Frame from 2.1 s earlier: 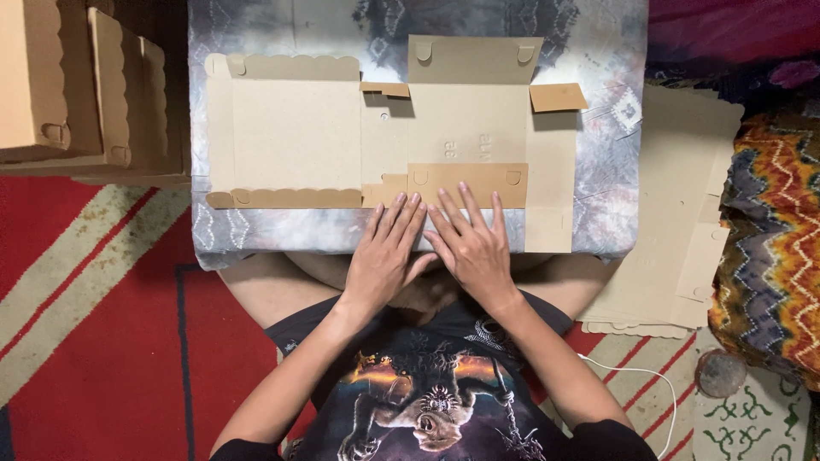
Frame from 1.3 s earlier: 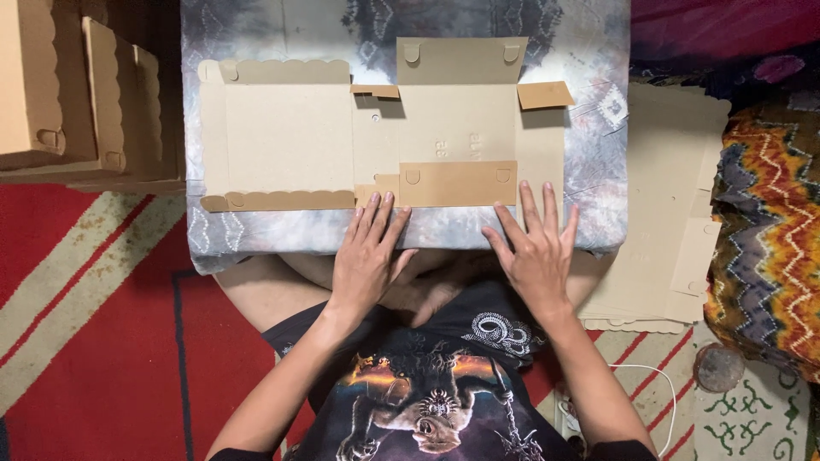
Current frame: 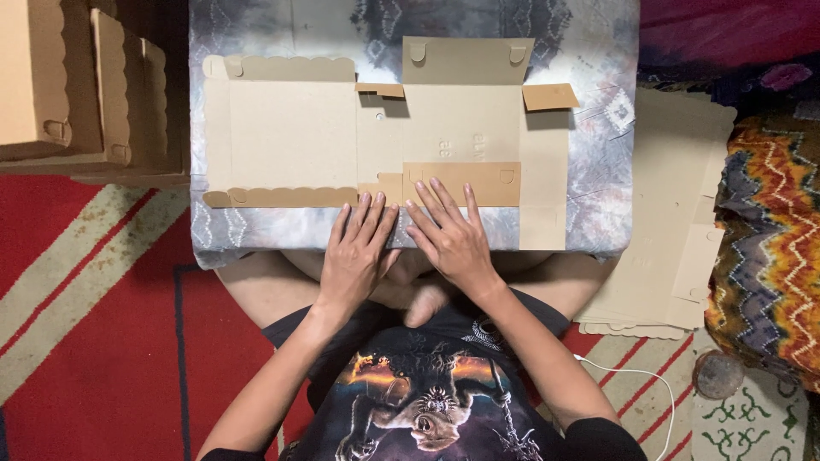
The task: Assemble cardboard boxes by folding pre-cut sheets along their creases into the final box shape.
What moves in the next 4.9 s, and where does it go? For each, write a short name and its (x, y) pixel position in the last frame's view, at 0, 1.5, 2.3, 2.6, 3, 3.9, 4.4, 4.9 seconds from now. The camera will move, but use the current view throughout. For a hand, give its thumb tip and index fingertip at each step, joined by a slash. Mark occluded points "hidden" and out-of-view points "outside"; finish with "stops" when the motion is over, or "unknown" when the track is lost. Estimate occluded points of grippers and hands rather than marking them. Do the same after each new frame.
left hand: (399, 249)/(397, 207) (399, 251)/(377, 200) (419, 252)/(396, 191) (412, 252)/(389, 194) (406, 245)/(384, 191) (389, 225)/(362, 179) (493, 256)/(495, 205) (519, 256)/(524, 204)
right hand: (404, 229)/(405, 205) (473, 218)/(493, 194) (447, 232)/(456, 203) (477, 233)/(489, 204) (523, 259)/(535, 220) (551, 188)/(578, 156) (528, 200)/(552, 178) (534, 199)/(563, 165)

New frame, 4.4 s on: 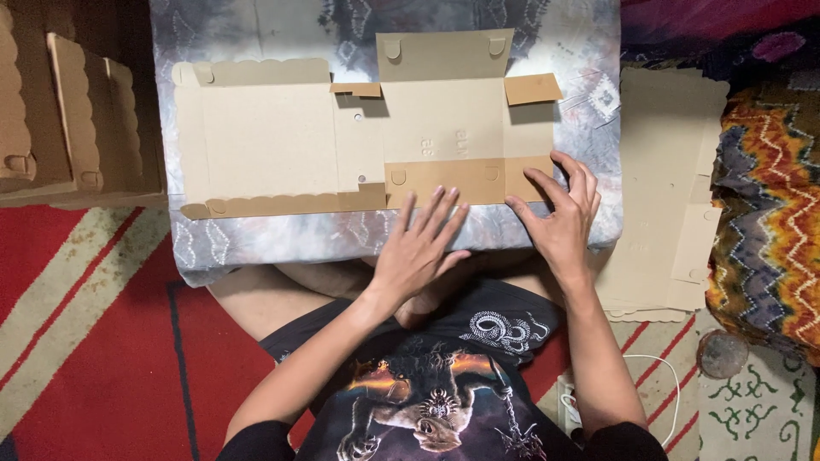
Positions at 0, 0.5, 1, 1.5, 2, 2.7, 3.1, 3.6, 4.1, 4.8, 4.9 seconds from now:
pre-cut brown cardboard box sheet: (368, 145) (369, 145) (367, 145) (360, 144) (314, 141) (312, 139) (308, 141) stops
left hand: (473, 257)/(471, 206) (498, 255)/(500, 202) (489, 255)/(494, 203) (461, 251)/(448, 190) (445, 240)/(434, 184) (452, 237)/(451, 193) (427, 236)/(424, 196) (425, 235)/(423, 195) (423, 233)/(421, 195) (418, 234)/(415, 197) (418, 235)/(415, 198)
right hand: (504, 198)/(526, 175) (510, 197)/(537, 160) (531, 195)/(555, 161) (508, 194)/(525, 172) (460, 192)/(482, 163) (492, 188)/(514, 153) (482, 194)/(514, 145) (432, 199)/(471, 131) (459, 191)/(486, 123) (487, 193)/(519, 122) (486, 194)/(521, 117)

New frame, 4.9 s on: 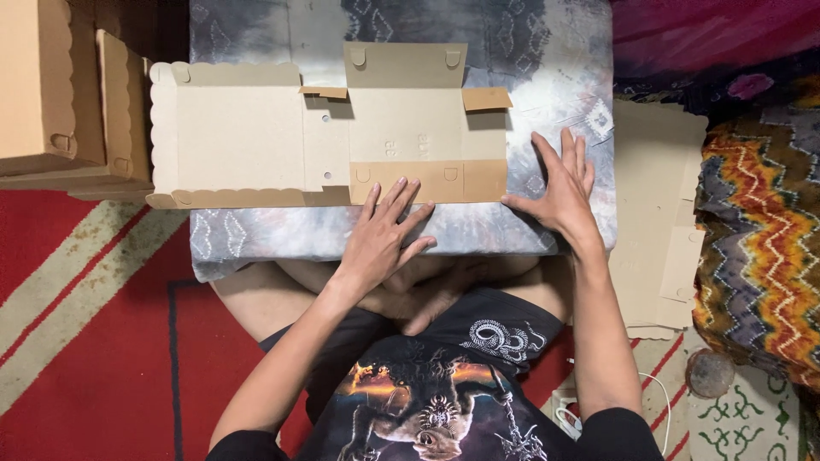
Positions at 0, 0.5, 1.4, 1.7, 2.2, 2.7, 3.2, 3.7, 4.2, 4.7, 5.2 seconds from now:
left hand: (435, 240)/(433, 205) (444, 237)/(444, 201) (394, 236)/(399, 204) (392, 237)/(397, 203) (403, 244)/(402, 196) (405, 239)/(406, 193) (402, 228)/(396, 191) (374, 218)/(373, 200) (369, 223)/(362, 197) (391, 212)/(388, 188) (405, 206)/(406, 181)
right hand: (499, 205)/(533, 136) (444, 201)/(484, 129) (488, 198)/(521, 132) (491, 202)/(523, 135) (454, 201)/(493, 128) (404, 198)/(439, 123) (451, 192)/(486, 137) (480, 190)/(509, 142) (489, 191)/(513, 145) (440, 192)/(471, 134) (402, 187)/(432, 131)

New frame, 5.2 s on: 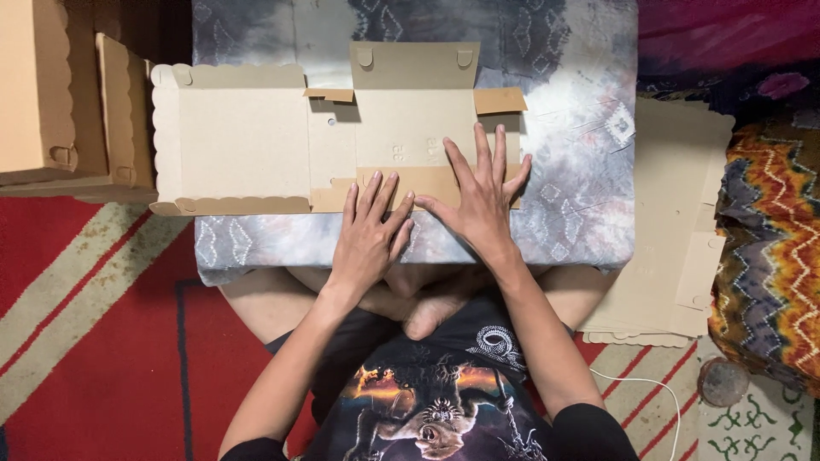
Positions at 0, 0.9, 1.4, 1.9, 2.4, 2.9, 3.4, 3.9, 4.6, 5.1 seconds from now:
left hand: (413, 222)/(415, 195) (395, 226)/(392, 199) (382, 234)/(376, 206) (375, 234)/(366, 205) (395, 233)/(389, 205) (424, 239)/(424, 212) (422, 243)/(422, 213) (415, 246)/(422, 212) (422, 262)/(412, 213) (407, 263)/(392, 214)
right hand: (411, 203)/(443, 144) (461, 202)/(498, 142) (487, 203)/(518, 148) (500, 201)/(525, 150) (465, 208)/(494, 148) (422, 213)/(448, 157) (437, 207)/(443, 183) (445, 227)/(430, 204) (439, 248)/(452, 210) (480, 241)/(494, 212)

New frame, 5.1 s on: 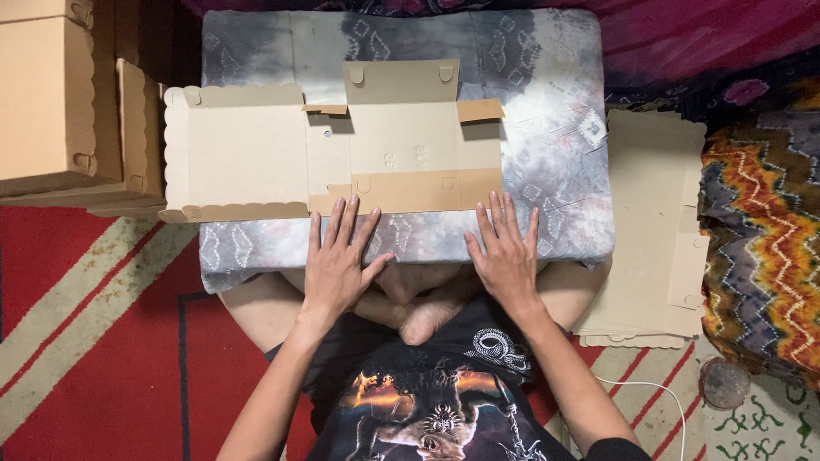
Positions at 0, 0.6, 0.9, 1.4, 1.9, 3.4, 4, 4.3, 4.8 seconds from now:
pre-cut brown cardboard box sheet: (334, 159) (334, 161) (335, 162) (336, 161) (336, 158) (361, 157) (366, 145) (353, 155) (351, 159)
left hand: (395, 256)/(380, 210) (411, 255)/(394, 208) (412, 246)/(405, 204) (415, 250)/(400, 204) (398, 251)/(379, 205) (385, 232)/(361, 193) (359, 195)/(352, 170) (362, 221)/(329, 176) (334, 260)/(279, 209)
right hand: (464, 234)/(476, 206) (414, 237)/(410, 209) (410, 236)/(404, 204) (437, 235)/(440, 200) (460, 229)/(471, 192) (469, 251)/(495, 219) (437, 283)/(459, 255) (407, 312)/(416, 278) (468, 231)/(495, 195)

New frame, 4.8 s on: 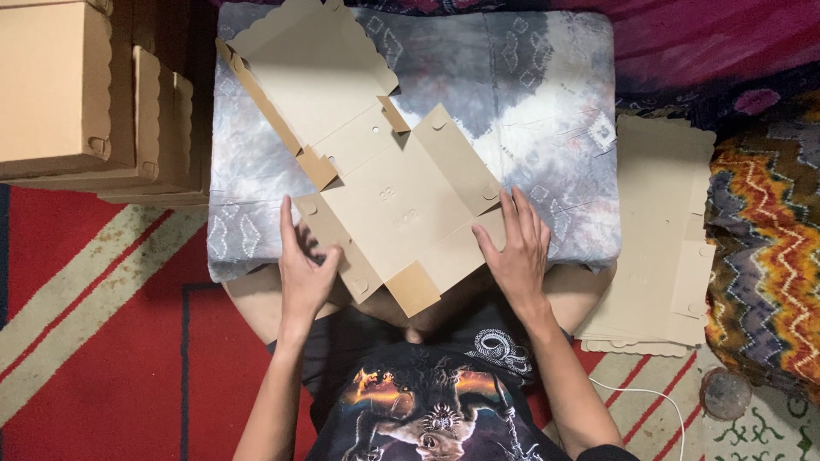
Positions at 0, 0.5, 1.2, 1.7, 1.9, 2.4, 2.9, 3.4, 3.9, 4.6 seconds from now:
pre-cut brown cardboard box sheet: (359, 150) (384, 154) (408, 97) (405, 85) (405, 87) (402, 92) stops
left hand: (338, 250)/(285, 198) (326, 254)/(318, 217) (328, 167)/(307, 121) (362, 215)/(371, 195) (404, 268)/(393, 201) (357, 238)/(350, 208) (338, 200)/(315, 170) (390, 227)/(375, 184) (409, 242)/(404, 206) (397, 241)/(389, 216)
right hand: (473, 227)/(501, 191) (488, 253)/(501, 239) (489, 210)/(506, 181) (477, 229)/(499, 189) (467, 248)/(476, 207) (471, 247)/(470, 218) (467, 188)/(482, 163) (437, 214)/(428, 201) (407, 231)/(401, 210) (427, 233)/(434, 209)

